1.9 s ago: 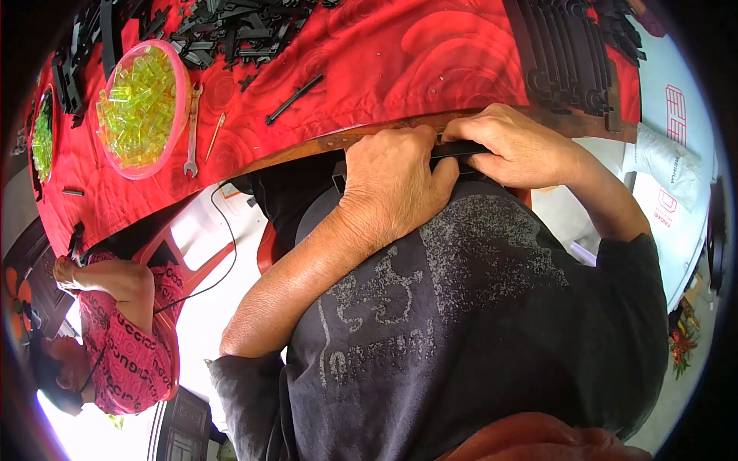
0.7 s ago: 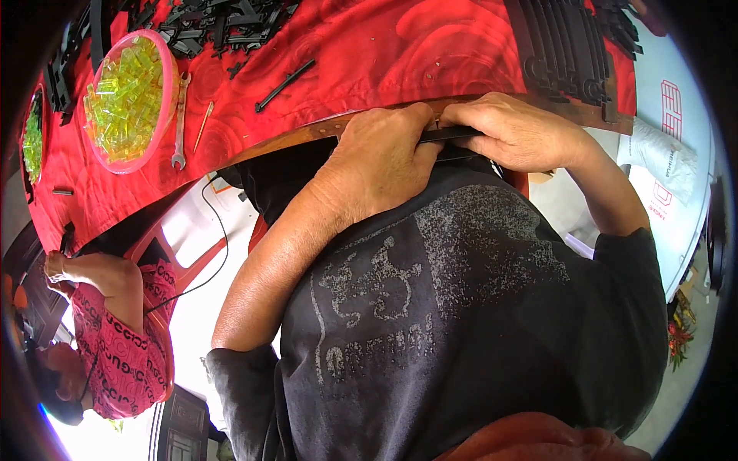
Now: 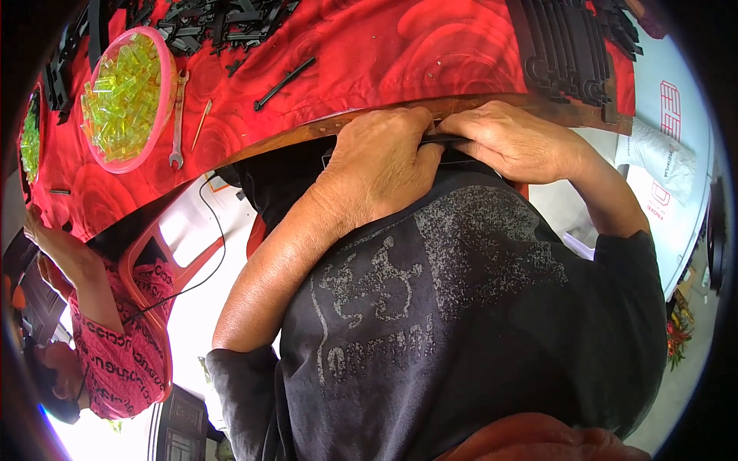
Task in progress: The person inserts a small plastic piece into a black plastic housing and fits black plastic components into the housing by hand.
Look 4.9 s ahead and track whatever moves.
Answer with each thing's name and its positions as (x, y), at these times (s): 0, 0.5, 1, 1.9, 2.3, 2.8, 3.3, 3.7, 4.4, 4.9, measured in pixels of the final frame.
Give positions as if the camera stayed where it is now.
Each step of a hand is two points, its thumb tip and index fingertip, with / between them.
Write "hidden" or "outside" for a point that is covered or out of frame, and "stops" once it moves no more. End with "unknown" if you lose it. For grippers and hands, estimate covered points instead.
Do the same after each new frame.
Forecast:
long black plastic housing: (427, 141) (426, 150) (432, 149) (413, 104) (417, 73) (418, 54) (414, 52) (426, 45) (418, 32) (414, 26)
left hand: (430, 147)/(423, 131) (428, 159)/(415, 150) (427, 158)/(414, 147) (406, 96)/(400, 78) (395, 92)/(400, 70) (435, 127)/(443, 92) (441, 116)/(447, 82) (443, 119)/(449, 69) (439, 107)/(435, 54) (441, 103)/(431, 51)
right hand: (455, 145)/(441, 136) (455, 159)/(438, 146) (453, 159)/(438, 144) (454, 113)/(439, 104) (457, 87)/(445, 82) (461, 76)/(449, 70) (458, 76)/(447, 69) (463, 77)/(449, 68) (448, 59)/(438, 56) (440, 49)/(436, 59)

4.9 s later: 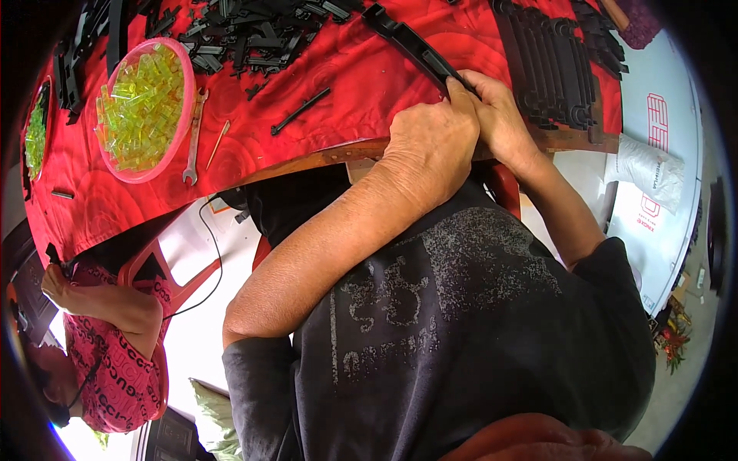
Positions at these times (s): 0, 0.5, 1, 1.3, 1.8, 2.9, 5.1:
long black plastic housing: (429, 61) (420, 68) (394, 77) (383, 78) (394, 74) (410, 65) (424, 91)
left hand: (452, 135)/(445, 86) (447, 126)/(434, 95) (423, 136)/(405, 108) (406, 134)/(394, 103) (404, 135)/(399, 119) (415, 130)/(414, 75) (419, 109)/(420, 118)
right hand: (451, 84)/(446, 93) (454, 92)/(433, 88) (421, 78)/(415, 102) (411, 70)/(395, 91) (391, 61)/(376, 63) (430, 57)/(399, 57) (463, 53)/(406, 45)

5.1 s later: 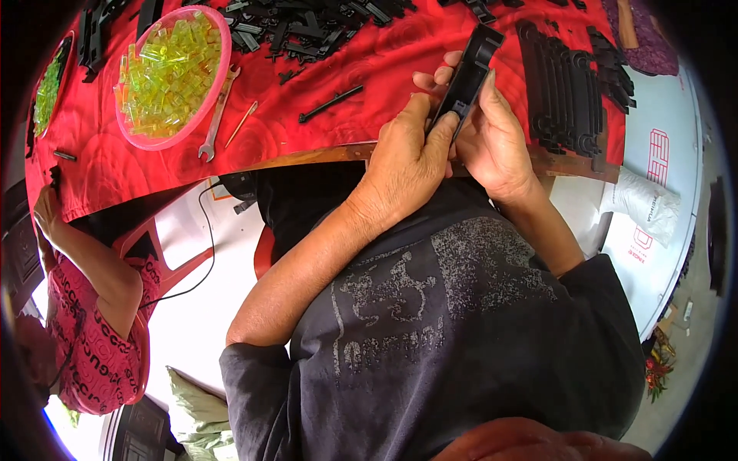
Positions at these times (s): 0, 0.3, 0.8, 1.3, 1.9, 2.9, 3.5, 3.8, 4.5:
long black plastic housing: (455, 101) (458, 102) (459, 106) (453, 102) (447, 101) (454, 109) (464, 113) (471, 113) (471, 110)
left hand: (449, 117)/(447, 125) (454, 118)/(450, 123) (456, 118)/(451, 124) (458, 107)/(459, 134) (450, 108)/(460, 118) (456, 118)/(461, 119) (461, 128)/(460, 116) (460, 133)/(457, 119) (446, 145)/(444, 127)
right hand: (498, 72)/(446, 56) (502, 75)/(446, 60) (500, 77)/(445, 66) (492, 77)/(440, 70) (480, 78)/(434, 74) (492, 84)/(441, 76) (508, 85)/(451, 72) (510, 88)/(453, 76) (514, 79)/(461, 63)

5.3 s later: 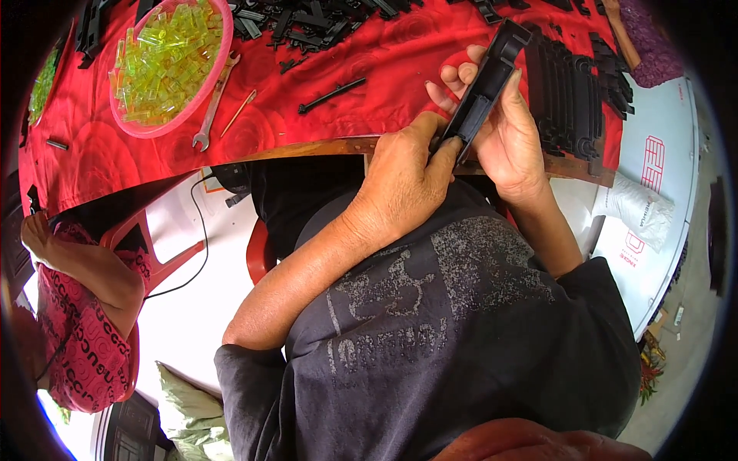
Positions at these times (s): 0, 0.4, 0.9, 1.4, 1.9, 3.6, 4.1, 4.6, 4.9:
long black plastic housing: (477, 98) (456, 83) (449, 88) (458, 93) (465, 92) (456, 87) (436, 87) (422, 94) (414, 95)
thin black rod tool: (332, 95) (332, 95) (332, 95) (332, 95) (332, 95) (332, 95) (335, 100) (351, 88) hidden
left hand: (450, 143)/(446, 141) (441, 127)/(433, 125) (384, 103)/(376, 96) outside unknown
right hand: (523, 72)/(468, 49) (480, 92)/(439, 71) (455, 96)/(433, 83) (461, 98)/(439, 89) (470, 91)/(443, 83) (463, 99)/(446, 86) (452, 100)/(443, 85) (446, 99)/(437, 86) (440, 99)/(437, 85)

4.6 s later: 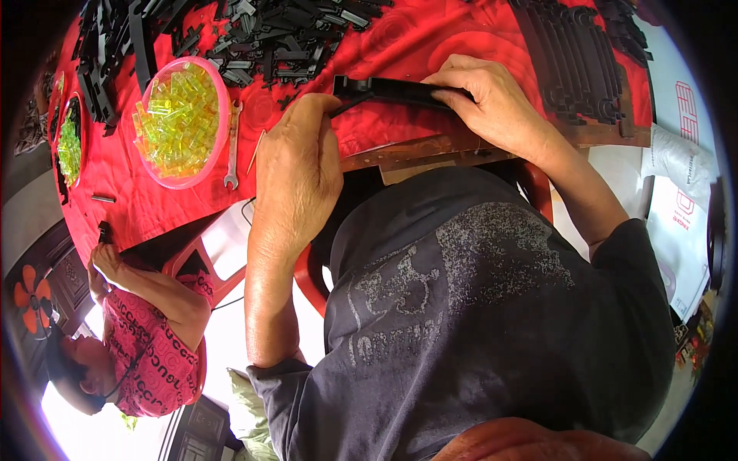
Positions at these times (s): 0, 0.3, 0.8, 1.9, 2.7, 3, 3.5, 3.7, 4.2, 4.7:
long black plastic housing: (415, 93) (406, 98) (398, 99) (397, 98) (397, 99) (397, 98) (398, 98) (398, 99) (402, 97) (406, 99)
left hand: (327, 121)/(330, 109) (361, 105)/(356, 101) (370, 105)/(356, 105) (379, 96)/(356, 100) (380, 96)/(358, 99) (379, 94)/(359, 97) (381, 96)/(361, 99) (383, 96)/(362, 100) (386, 94)/(364, 97) (387, 94)/(369, 97)
right hand: (440, 93)/(427, 82) (433, 95)/(426, 81) (433, 114)/(427, 98) (428, 118)/(420, 100) (428, 118)/(419, 101) (430, 117)/(419, 100) stops

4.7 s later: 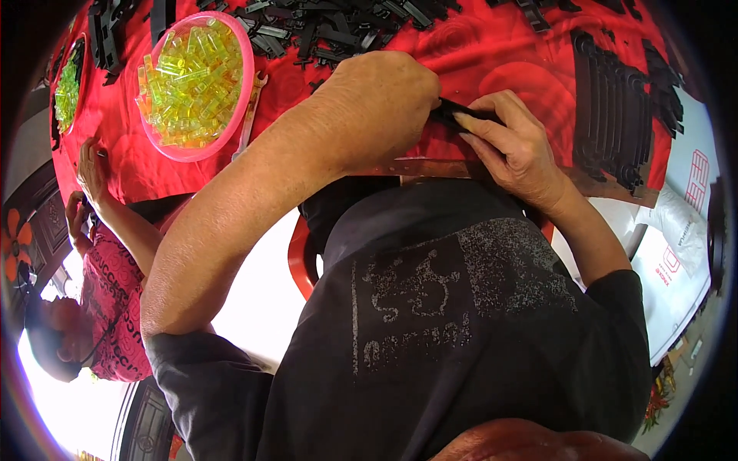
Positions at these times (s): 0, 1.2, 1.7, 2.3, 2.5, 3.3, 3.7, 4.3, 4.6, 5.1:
long black plastic housing: (445, 111) (445, 119) (430, 105) (436, 108) (432, 108) (439, 110) (436, 112) (442, 110) (431, 103) (442, 107)
left hand: (431, 104)/(409, 101) (432, 113)/(412, 121) (417, 102)/(393, 108) (424, 102)/(399, 105) (417, 104)/(393, 109) (425, 104)/(401, 107) (421, 110)/(402, 117) (424, 109)/(406, 113) (416, 97)/(392, 101) (432, 101)/(407, 103)

